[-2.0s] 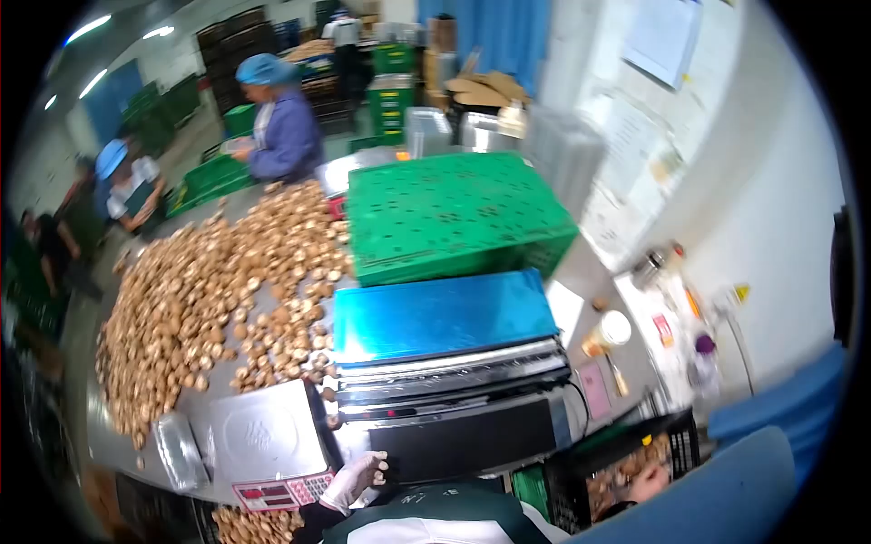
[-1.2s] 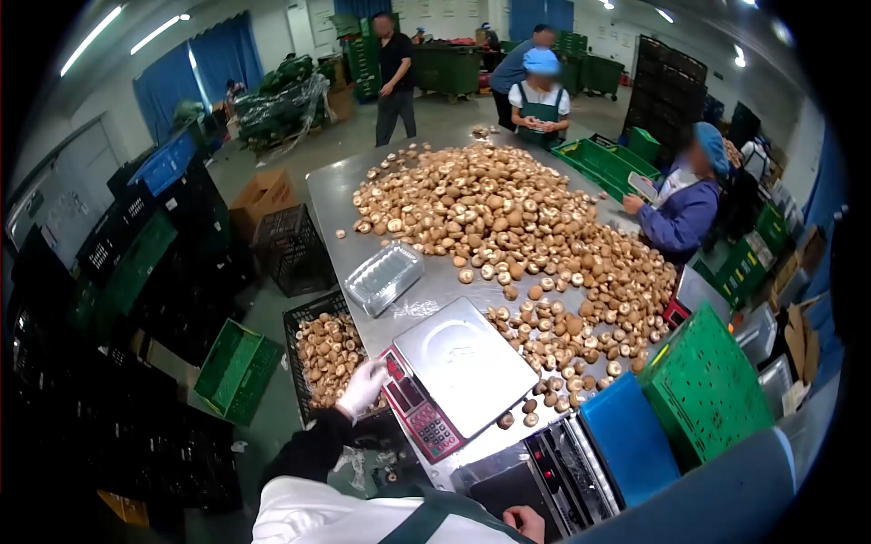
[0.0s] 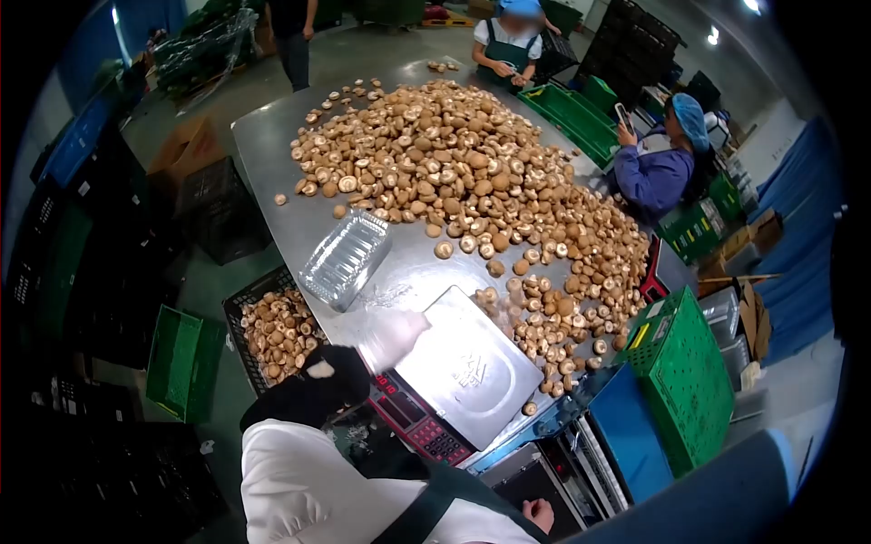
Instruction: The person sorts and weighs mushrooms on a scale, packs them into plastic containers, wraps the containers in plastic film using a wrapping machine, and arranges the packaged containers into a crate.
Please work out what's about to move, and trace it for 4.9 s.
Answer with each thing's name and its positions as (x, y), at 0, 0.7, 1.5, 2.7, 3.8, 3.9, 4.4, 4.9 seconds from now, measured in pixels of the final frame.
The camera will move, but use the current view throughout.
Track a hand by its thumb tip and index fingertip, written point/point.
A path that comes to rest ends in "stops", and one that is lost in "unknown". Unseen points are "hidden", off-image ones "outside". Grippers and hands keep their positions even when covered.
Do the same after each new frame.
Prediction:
left hand: (419, 332)/(422, 329) (408, 310)/(413, 298) (474, 454)/(483, 459) (495, 482)/(511, 484) (455, 271)/(449, 258) (471, 280)/(460, 264) (507, 323)/(511, 292) (508, 272)/(504, 248)
right hand: (523, 504)/(529, 510) (527, 495)/(530, 501) (473, 499)/(488, 479) (444, 517)/(462, 484) (524, 480)/(527, 483) (526, 479)/(528, 482) (527, 478)/(530, 481) (600, 342)/(598, 344)

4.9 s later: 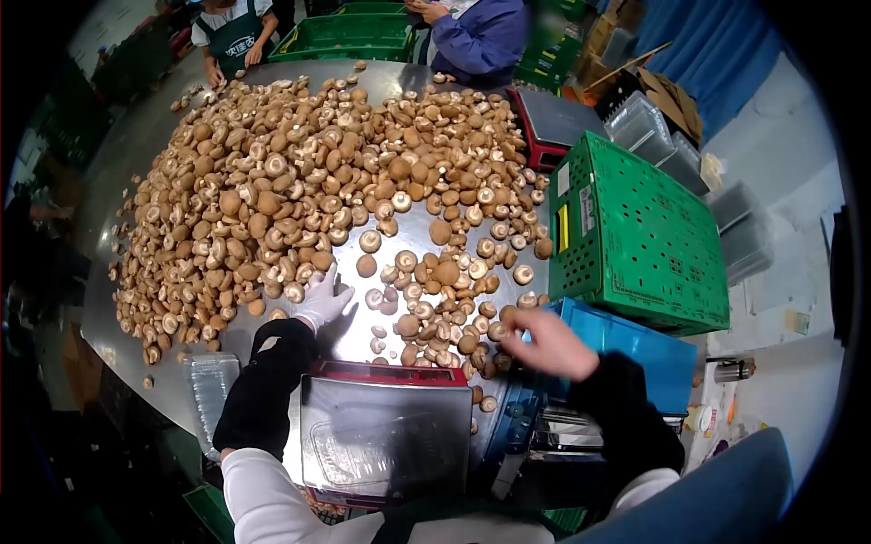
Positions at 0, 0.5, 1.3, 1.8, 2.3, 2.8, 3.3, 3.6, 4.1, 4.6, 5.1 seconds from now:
handful of brown mushrooms: hidden hidden hidden hidden (384, 285) (372, 352) (377, 450) (379, 444) (371, 456) stops
left hand: (352, 293)/(331, 264) (407, 285)/(389, 256) (401, 245)/(405, 225) (432, 253)/(447, 231) (370, 268)/(389, 255) (349, 335)/(378, 330) (371, 477)/(373, 445) (378, 493)/(379, 455) (370, 318)/(373, 287) (388, 251)/(390, 231) (459, 281)/(463, 266)
right hand: (506, 338)/(507, 333) (472, 273)/(489, 250) (427, 285)/(426, 284) (494, 273)/(503, 258) (534, 257)/(541, 237) (481, 280)/(487, 275) (420, 433)/(413, 427) (404, 465)/(398, 447) (405, 356)/(403, 339) (467, 327)/(475, 305) (445, 318)/(451, 314)

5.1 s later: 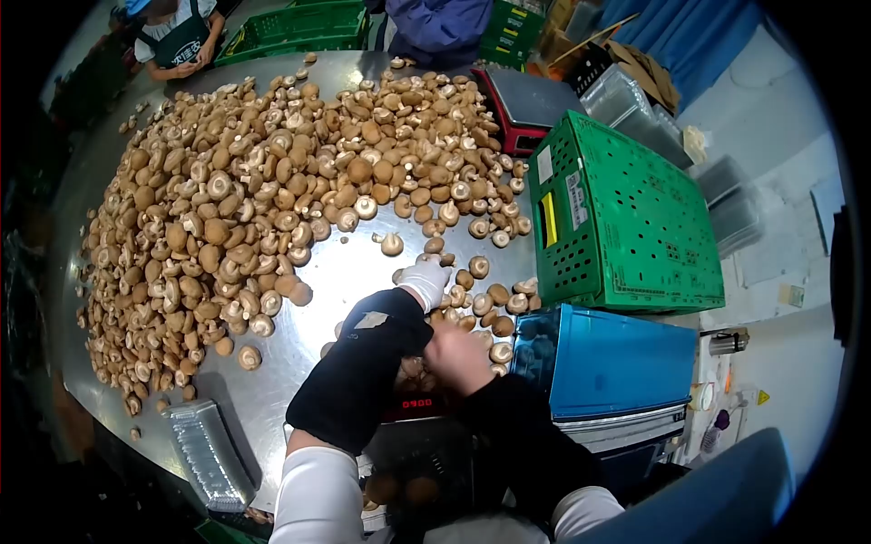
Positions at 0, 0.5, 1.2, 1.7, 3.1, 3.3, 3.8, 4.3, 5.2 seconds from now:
handful of brown mushrooms: hidden (406, 281) (406, 432) (372, 495) (381, 487) (381, 487) (381, 487) hidden hidden
handful of brown mushrooms: hidden hidden hidden hidden hidden hidden (467, 335) (356, 488) (345, 492)
handful of brown mushrooms: hidden hidden hidden hidden hidden hidden hidden (471, 430) (395, 475)
left hand: (440, 292)/(443, 273) (410, 287)/(413, 273) (395, 429)/(411, 420) (376, 521)/(362, 501) (460, 383)/(458, 370) (463, 331)/(465, 326) (464, 345)/(466, 329) (363, 511)/(359, 473) (375, 518)/(360, 501)
right hand: (430, 340)/(436, 334) (476, 315)/(485, 296) (471, 405)/(419, 418) (409, 506)/(403, 479) (494, 323)/(494, 321) (498, 320)/(496, 324) (479, 304)/(482, 299) (468, 467)/(458, 440) (393, 526)/(374, 507)

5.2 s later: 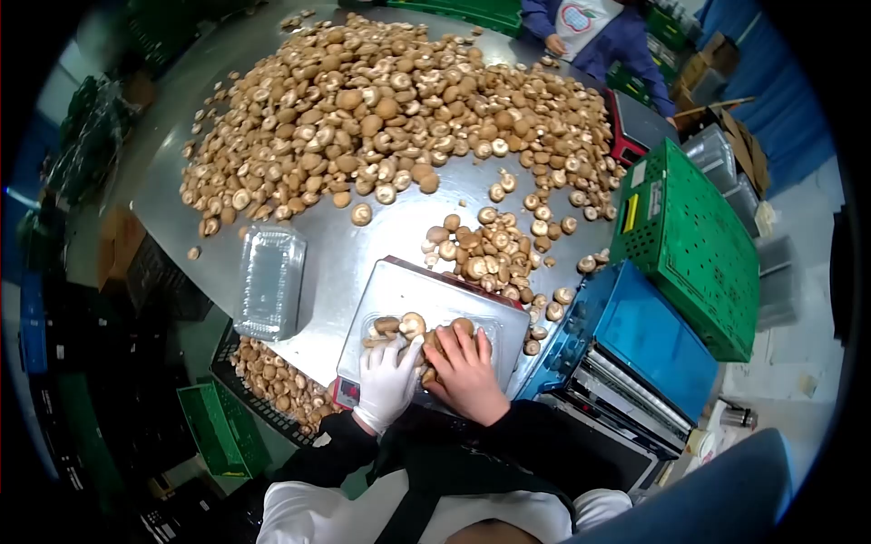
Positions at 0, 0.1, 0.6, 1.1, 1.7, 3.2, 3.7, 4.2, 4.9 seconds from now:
handful of brown mushrooms: hidden hidden hidden hidden hidden (433, 244) (426, 273) (401, 359) (395, 368)
brown mushroom: hidden hidden hidden hidden hidden (520, 242) (523, 282) (449, 337) (450, 337)
left hand: (418, 368)/(419, 340) (417, 373)/(418, 343) (442, 354)/(459, 324) (270, 372)/(254, 357) (448, 243)/(461, 229) (438, 240)/(435, 235) (425, 258)/(440, 253) (400, 374)/(404, 342) (318, 340)/(323, 317)
right hand: (430, 384)/(429, 348) (430, 385)/(434, 348) (527, 305)/(528, 294) (477, 281)/(469, 267) (506, 269)/(507, 264) (522, 239)/(518, 231) (525, 282)/(525, 266) (453, 345)/(453, 326) (514, 367)/(513, 350)

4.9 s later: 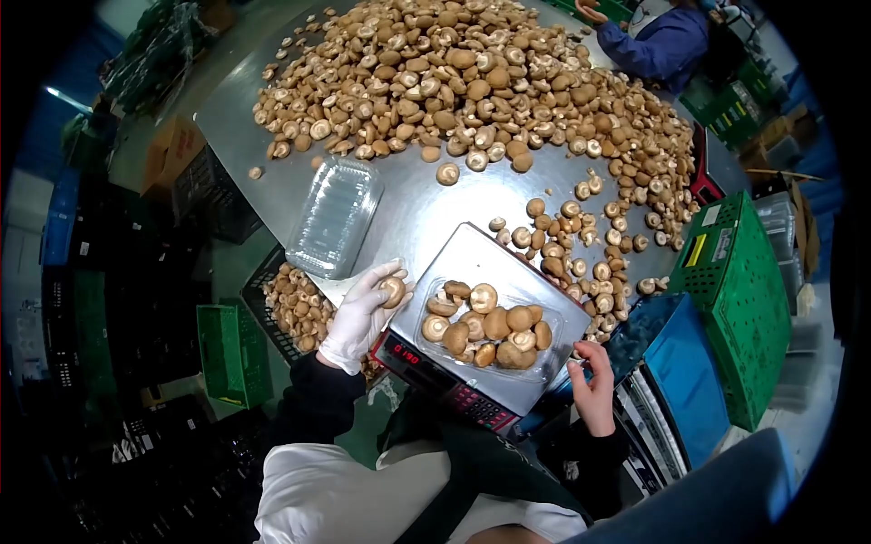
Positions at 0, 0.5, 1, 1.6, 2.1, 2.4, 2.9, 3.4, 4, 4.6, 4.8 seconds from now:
clear plastic tray: (486, 326) (486, 326) (486, 326) (486, 326) (488, 327) (492, 332) (634, 391) (702, 408) (720, 434) stops
left hand: (389, 287)/(397, 265) (454, 308)/(458, 284) (506, 298)/(514, 280) (556, 235)/(551, 209) (414, 308)/(416, 283) (422, 326)/(428, 301) (586, 368)/(604, 343) (680, 377)/(688, 361) (690, 422)/(728, 381) (694, 422)/(725, 385) (688, 439)/(729, 395)
right hand: (572, 364)/(576, 348) (554, 363)/(559, 347) (521, 321)/(534, 295) (580, 342)/(593, 320) (556, 361)/(563, 343) (556, 364)/(563, 347) (658, 423)/(667, 406) (702, 439)/(706, 428) (718, 391)/(722, 390) (714, 399)/(718, 392) (716, 405)/(720, 402)

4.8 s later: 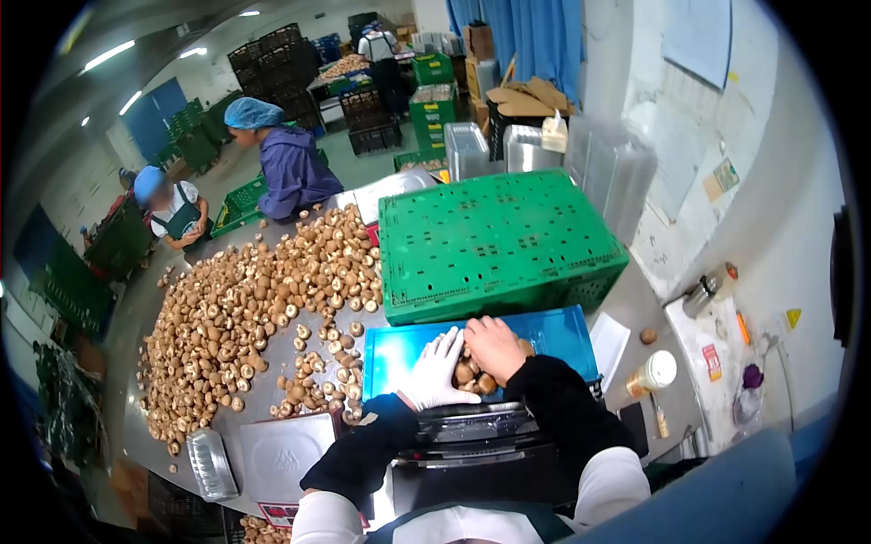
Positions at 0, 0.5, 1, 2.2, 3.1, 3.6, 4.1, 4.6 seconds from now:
clear plastic tray: (475, 362) (475, 362) (475, 362) (475, 362) (483, 387) (490, 474) (474, 494) (464, 530)
clear plastic wrapping film: hidden hidden (484, 422) (493, 381) (479, 401) (462, 478) (456, 494) (454, 531)
left hand: (477, 397)/(461, 331) (477, 389)/(477, 343) (468, 396)/(463, 337) (383, 379)/(387, 378) (428, 362)/(444, 364) (425, 449)/(445, 459) (403, 509)/(407, 510) (385, 536)/(388, 542)
right hand: (473, 348)/(472, 341) (496, 383)/(493, 346) (506, 378)/(506, 337) (610, 345)/(608, 356) (536, 345)/(519, 361) (555, 425)/(519, 449) (547, 493)/(541, 504) (527, 531)/(522, 535)

